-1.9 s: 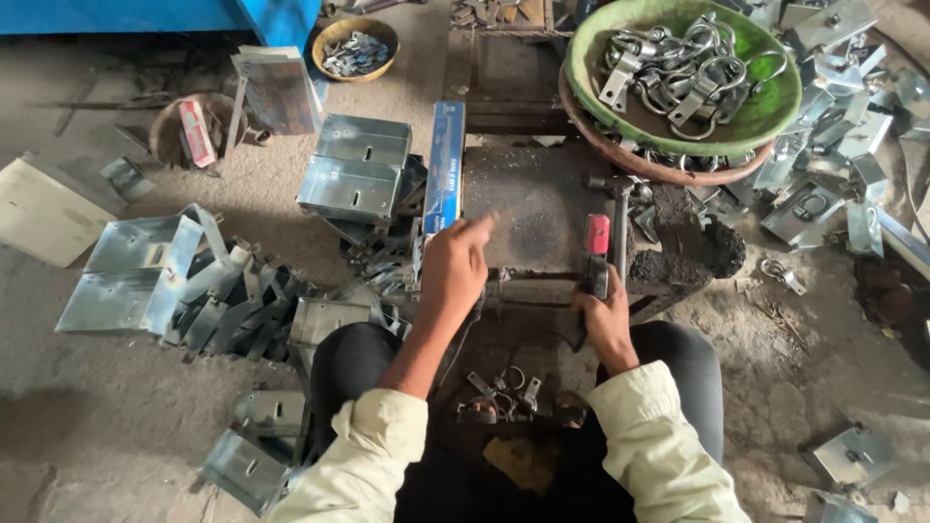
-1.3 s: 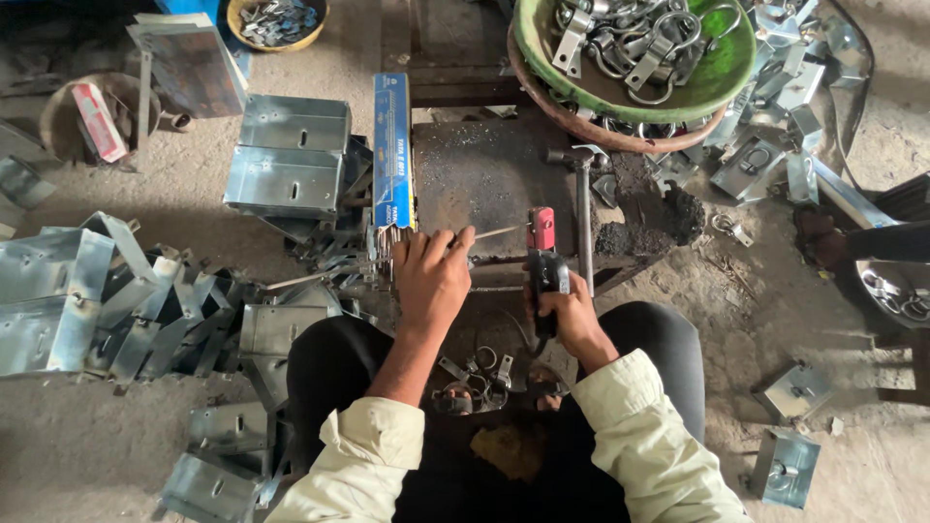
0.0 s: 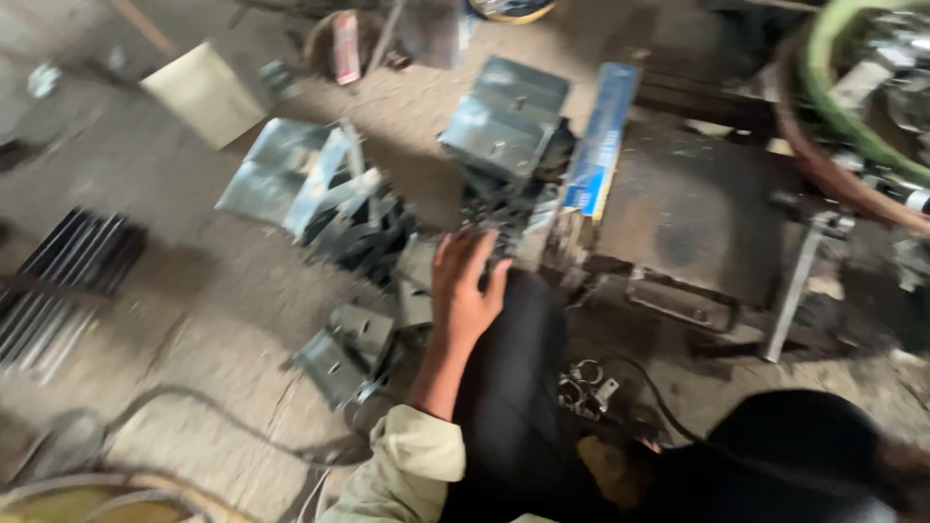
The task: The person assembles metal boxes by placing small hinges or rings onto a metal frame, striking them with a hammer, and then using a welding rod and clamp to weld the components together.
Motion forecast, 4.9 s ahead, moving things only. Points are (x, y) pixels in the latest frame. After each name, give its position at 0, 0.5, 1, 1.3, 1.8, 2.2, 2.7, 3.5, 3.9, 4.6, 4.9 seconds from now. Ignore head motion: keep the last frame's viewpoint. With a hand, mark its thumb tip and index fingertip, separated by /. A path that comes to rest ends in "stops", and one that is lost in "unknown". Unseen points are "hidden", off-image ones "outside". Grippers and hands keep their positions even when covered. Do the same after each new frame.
shallow galvanized metal box: (424, 261) (455, 262) (454, 221) (571, 162) (690, 270) (693, 290) (734, 289) (712, 289) (701, 275) (696, 290) (703, 288)
metal ring with hinge tab: hidden hidden hidden hidden hidden outside outside (716, 260) (700, 277) (699, 296) (711, 295)
steel-handled hammer: (801, 273) (801, 273) (801, 273) (801, 273) (801, 273) (801, 273) (801, 273) (801, 273) (801, 273) (827, 298) (869, 388)
left hand: (504, 265)/(490, 235) (480, 308)/(470, 278) (412, 228)/(416, 225) (520, 169)/(525, 164) (661, 332)/(674, 336) (662, 351)/(670, 347) (720, 318)/(732, 309) (734, 264)/(717, 258) (698, 317)/(704, 306) (676, 340)/(701, 319) (693, 344)/(704, 329)

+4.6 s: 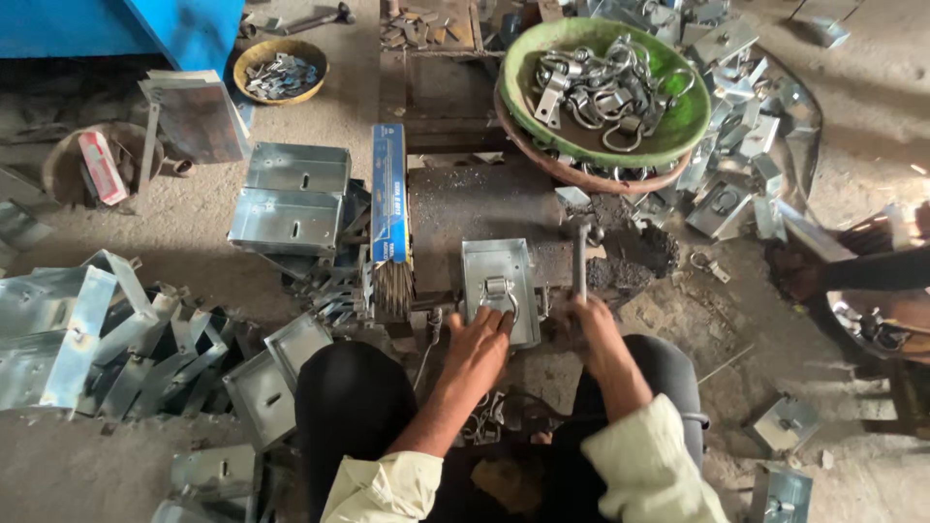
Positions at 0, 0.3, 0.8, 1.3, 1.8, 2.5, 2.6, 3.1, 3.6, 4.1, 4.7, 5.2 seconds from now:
shallow galvanized metal box: (500, 291) (501, 287) (499, 285) (498, 279) (495, 271) (502, 279) (504, 279) (510, 260) (485, 226) (481, 220) (470, 219) (481, 225)
metal ring with hinge tab: (498, 296) (506, 293) (506, 288) (507, 282) (494, 274) (500, 289) (504, 291) (505, 271) (506, 252) (503, 246) (495, 242) (481, 216)
steel-handled hammer: (580, 261) (613, 320) (780, 386) (744, 372) (561, 276) (594, 288) (528, 299) (572, 288) (583, 278) (530, 268) (550, 251) (559, 252)
left hand: (498, 341)/(508, 315) (509, 337)/(512, 322) (511, 335)/(511, 320) (508, 326)/(513, 308) (501, 329)/(506, 297) (511, 337)/(511, 334) (515, 330)/(515, 329) (508, 245)/(491, 247) (492, 171)/(472, 194) (496, 165)/(475, 187) (467, 176)/(457, 208) (471, 254)/(464, 259)
right hand: (573, 299)/(564, 299) (587, 375)/(586, 357) (597, 378)/(588, 383) (700, 383)/(660, 365) (582, 332)/(573, 333) (593, 335)/(590, 319) (569, 339)/(574, 313) (557, 332)/(581, 306) (573, 340)/(592, 309) (550, 310)/(561, 281) (579, 274)/(579, 255) (743, 436)/(703, 465)

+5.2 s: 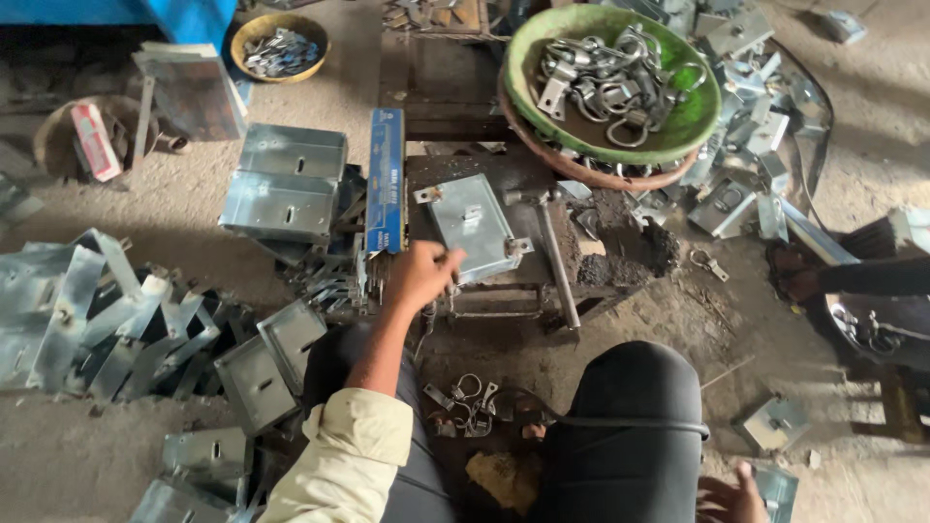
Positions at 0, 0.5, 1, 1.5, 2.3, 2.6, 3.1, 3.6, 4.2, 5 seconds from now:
red and black electrode holder: hidden (758, 415) (678, 344) (728, 359) (625, 353) (667, 375) (674, 359) (686, 383) (616, 370) (615, 366)
thin welding rod: (727, 373) (846, 305) (778, 290) (679, 270) (560, 243) (653, 252) (654, 252) (650, 261) (557, 258) (559, 261)
shallow galvanized metal box: (472, 227) (468, 235) (452, 233) (465, 233) (456, 231) (461, 232) (452, 221) (458, 227) (458, 229) (460, 239)
metal ring with hinge tab: (472, 218) (465, 220) (452, 221) (452, 219) (453, 217) (461, 219) (460, 216) (459, 213) (459, 216) hidden
left hand: (462, 256)/(455, 261) (463, 215)/(465, 210) (447, 213)/(452, 198) (460, 213)/(456, 203) (451, 211)/(450, 204) (457, 213)/(455, 205) (448, 206)/(447, 198) stops
right hand: (732, 441)/(692, 470) (792, 429)/(768, 404) (625, 367)/(706, 351) (654, 374)/(739, 374) (573, 391)/(641, 362) (605, 391)/(688, 381) (612, 378)/(694, 360) (614, 404)/(695, 395) (565, 401)/(632, 373) (567, 400)/(630, 369)

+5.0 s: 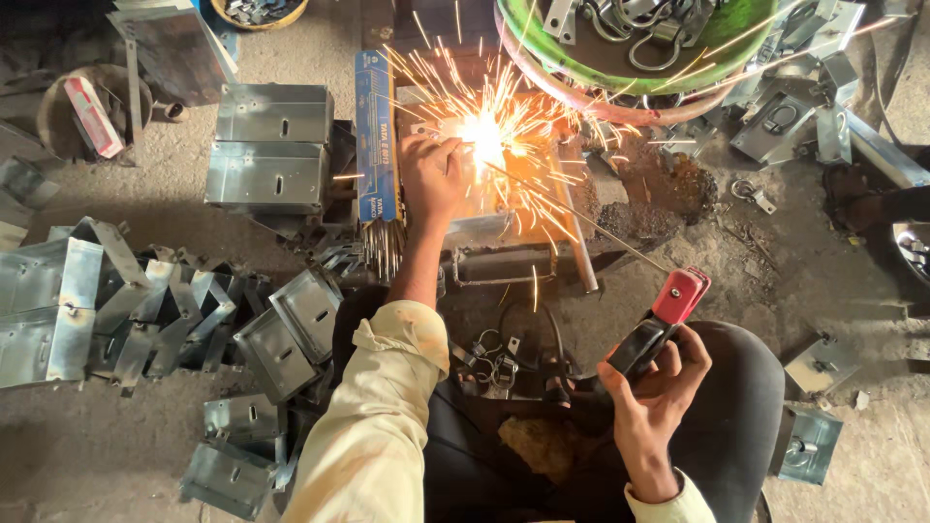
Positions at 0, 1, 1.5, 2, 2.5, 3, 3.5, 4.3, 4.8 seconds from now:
red and black electrode holder: (658, 323) (656, 322) (654, 325) (648, 326) (646, 327) (648, 322) (823, 377) hidden hidden
thin welding rod: (578, 218) (572, 214) (593, 228) (582, 226) (573, 219) (583, 225) (855, 247) (799, 361) (799, 361)
shallow galvanized metal box: (474, 182) (469, 170) (468, 171) (467, 171) (466, 171) (466, 165) (467, 176) (470, 153) (445, 151)
metal ring with hinge tab: hidden (466, 155) hidden hidden hidden hidden (461, 161) (469, 135) (443, 142)
left hand: (455, 152)/(458, 139) (457, 147)/(455, 139) (456, 153)/(459, 140) (453, 153)/(457, 143) (454, 150)/(458, 142) (453, 147)/(455, 142) (460, 153)/(458, 145) (516, 200)/(432, 181) (399, 203)/(446, 200)
right hand: (601, 363)/(676, 324) (598, 365)/(674, 327) (598, 363)/(677, 327) (595, 367)/(669, 328) (593, 364)/(671, 327) (594, 359)/(672, 325) (839, 399)/(824, 376) (759, 395)/(753, 397) (747, 391)/(738, 379)

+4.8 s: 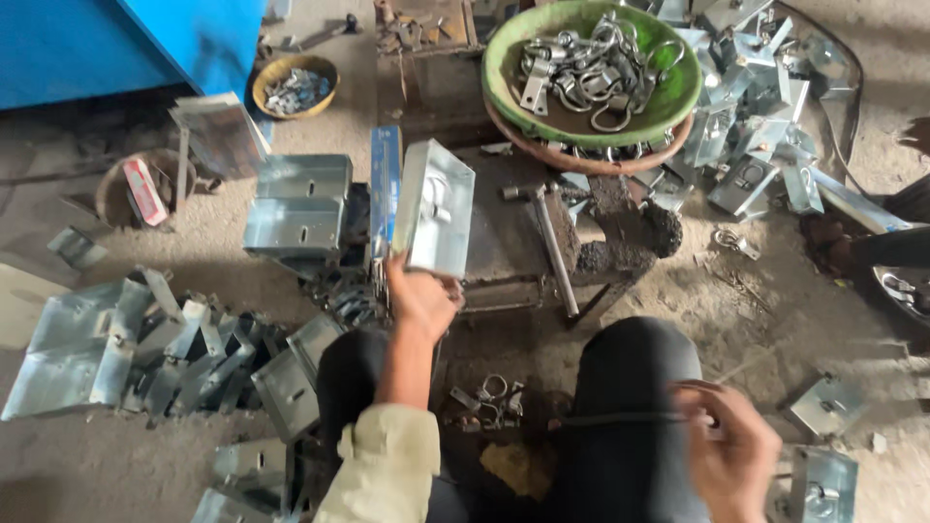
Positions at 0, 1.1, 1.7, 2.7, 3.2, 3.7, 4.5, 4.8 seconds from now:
red and black electrode holder: hidden hidden hidden (582, 312) (608, 324) (622, 325) (641, 314) (644, 312)
thin welding rod: (744, 368) hidden (775, 298) (541, 231) (546, 234) (547, 245) (560, 246) (558, 246)
shallow galvanized metal box: (436, 209) (470, 243) (467, 216) (458, 229) stops
metal ring with hinge tab: (434, 202) (451, 267) (466, 204) (462, 219) stops
left hand: (398, 249)/(439, 250) (416, 298)/(483, 288) (431, 257)/(406, 198) (388, 269)/(378, 252) stops
right hand: (686, 392)/(679, 384) (706, 346)/(740, 342) (769, 416)/(751, 389) (557, 344)/(597, 306) (571, 357)/(627, 319) (581, 366)/(643, 322) (597, 357)/(658, 311) (600, 356)/(658, 308)

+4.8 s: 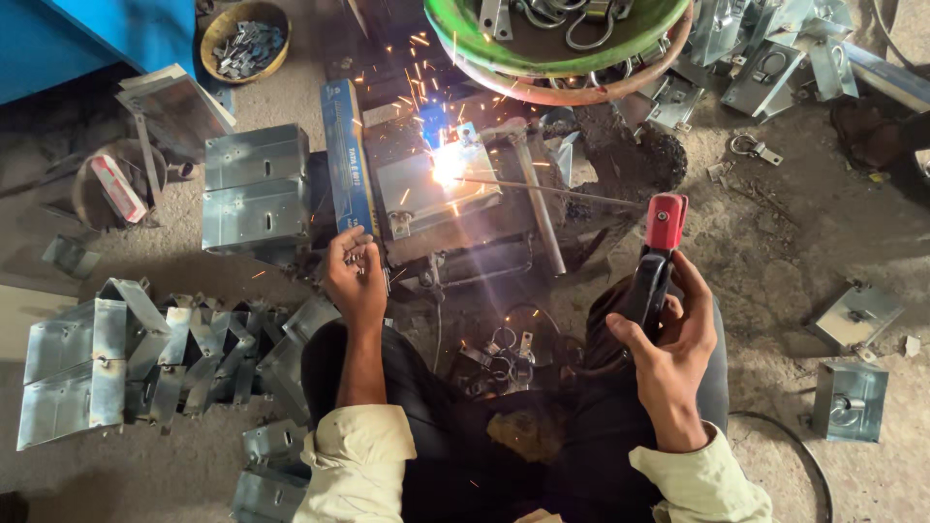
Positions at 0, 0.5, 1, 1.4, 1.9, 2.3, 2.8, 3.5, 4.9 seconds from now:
red and black electrode holder: (657, 261) (650, 258) (692, 282) (419, 391) (379, 368) (361, 368) (321, 355) (310, 357) (653, 306)
thin welding rod: (552, 190) (542, 190) (612, 176) (380, 267) (354, 267) (339, 287) (303, 285) (297, 288) hidden
left hand: (370, 246)/(361, 230) (374, 243)/(364, 230) (344, 254)/(331, 245) (294, 277)/(284, 273) (295, 277)/(281, 270) (293, 274)/(283, 268) (292, 274)/(283, 272) (292, 278)/(282, 275) (350, 254)/(329, 222)
right hand: (610, 319)/(674, 255) (609, 317)/(668, 247) (648, 338)/(721, 268) (426, 456)/(426, 405) (402, 431)/(367, 389) (387, 433)/(350, 385) (353, 429)/(306, 367) (352, 433)/(294, 373) (590, 340)/(676, 326)

